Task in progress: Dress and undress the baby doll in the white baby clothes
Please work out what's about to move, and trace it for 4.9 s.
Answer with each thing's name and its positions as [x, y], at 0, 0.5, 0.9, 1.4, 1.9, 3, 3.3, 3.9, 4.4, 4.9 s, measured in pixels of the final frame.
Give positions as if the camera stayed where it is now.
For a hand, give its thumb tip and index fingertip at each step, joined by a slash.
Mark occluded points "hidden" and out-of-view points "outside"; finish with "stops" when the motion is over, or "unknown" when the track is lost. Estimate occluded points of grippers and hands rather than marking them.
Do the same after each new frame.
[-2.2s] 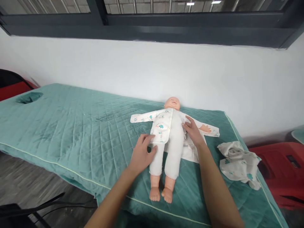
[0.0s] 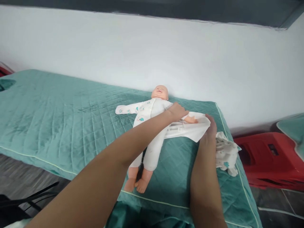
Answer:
baby doll: [153, 120] [151, 120] [151, 123] [151, 129] [153, 130] stops
white printed baby shirt: [168, 121] [177, 127] [172, 123] [152, 118] [146, 120] [151, 124] [150, 124] [151, 123] [156, 122] [153, 123]

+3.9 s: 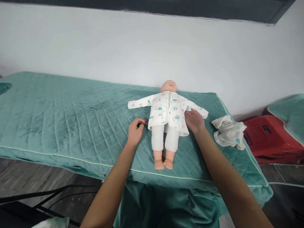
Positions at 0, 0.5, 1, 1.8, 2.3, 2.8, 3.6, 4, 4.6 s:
baby doll: [167, 119] [167, 119] [167, 119] [167, 118] [170, 115] [170, 115] [170, 109] stops
white printed baby shirt: [169, 111] [170, 110] [173, 110] [171, 107] [169, 98] [170, 102] [170, 95] stops
left hand: [143, 125]/[145, 123] [141, 124]/[144, 123] [141, 123]/[143, 121] [155, 100]/[162, 100] [159, 98]/[163, 96] [135, 96]/[139, 95] [163, 102]/[161, 97] [171, 119]/[170, 111] [172, 116]/[170, 118]
right hand: [191, 110]/[192, 110] [203, 109]/[207, 108] [202, 108]/[201, 108] unknown

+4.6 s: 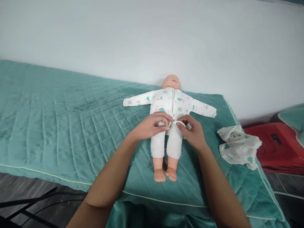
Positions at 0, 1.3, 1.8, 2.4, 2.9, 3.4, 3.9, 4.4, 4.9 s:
white printed baby shirt: [171, 106] [171, 110] [173, 119] hidden hidden hidden hidden hidden hidden
white printed baby pants: [239, 146] [239, 146] [239, 146] [239, 150] [240, 155] [203, 155] [214, 205] hidden hidden
left hand: [172, 128]/[169, 130] [128, 106]/[119, 103] [144, 115]/[143, 112] [175, 152]/[175, 146] [217, 181]/[204, 148] [207, 181]/[196, 147] unknown
right hand: [178, 123]/[179, 125] [214, 115]/[215, 116] [192, 133]/[189, 132] [240, 142]/[245, 142] unknown

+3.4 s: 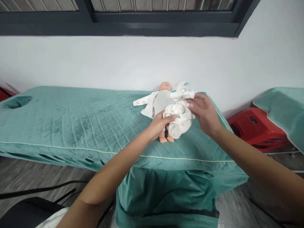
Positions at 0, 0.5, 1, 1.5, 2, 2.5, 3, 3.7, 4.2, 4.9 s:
white printed baby pants: [180, 112] [171, 104] [167, 105] [159, 108] [165, 112] [163, 115] [159, 120] [161, 123] [165, 129] [168, 142]
left hand: [179, 116]/[177, 112] [172, 72]/[165, 75] [162, 69]/[155, 74] [155, 73]/[143, 80] [165, 103]/[166, 102] [163, 108]/[168, 104] [162, 102]/[166, 102] [171, 108]/[169, 107] [171, 115]/[172, 115] [172, 135]/[173, 134]
right hand: [189, 104]/[193, 96] [171, 99]/[174, 95] [167, 70]/[179, 78] unknown

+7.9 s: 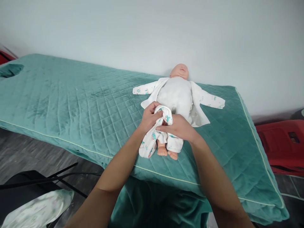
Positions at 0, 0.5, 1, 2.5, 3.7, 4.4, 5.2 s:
white printed baby pants: [159, 133] [165, 131] [159, 128] [163, 152] [167, 148] [163, 135] [164, 137]
left hand: [167, 111]/[161, 111] [164, 129]/[167, 122] [160, 112]/[163, 112] [153, 161]/[152, 158] [157, 146]/[154, 143] [155, 115]/[157, 113] [151, 125]/[151, 125]
right hand: [157, 127]/[162, 127] [171, 115]/[176, 117] [161, 125]/[159, 122] [164, 136]/[165, 135] [168, 134]/[168, 133] [168, 130]/[167, 127] [164, 136]/[166, 127]

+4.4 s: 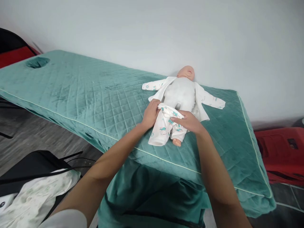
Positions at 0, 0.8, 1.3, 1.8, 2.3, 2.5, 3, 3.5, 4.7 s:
white printed baby pants: [166, 125] [167, 127] [170, 123] [171, 123] [168, 125] [167, 124] [167, 119] [168, 118] [171, 119]
left hand: [161, 108]/[163, 106] [157, 115]/[156, 116] [160, 119]/[159, 120] [160, 110]/[159, 112] [175, 116]/[174, 115] [169, 117]/[167, 116] [173, 96]/[170, 97] [171, 94]/[172, 96] [169, 97]/[166, 98]
right hand: [171, 119]/[170, 118] [167, 125]/[170, 118] [174, 117]/[176, 115] [174, 117]/[175, 113] [180, 111]/[183, 117] [177, 113]/[180, 118] [178, 113]/[179, 111] [181, 112]/[181, 114] [189, 105]/[191, 112]

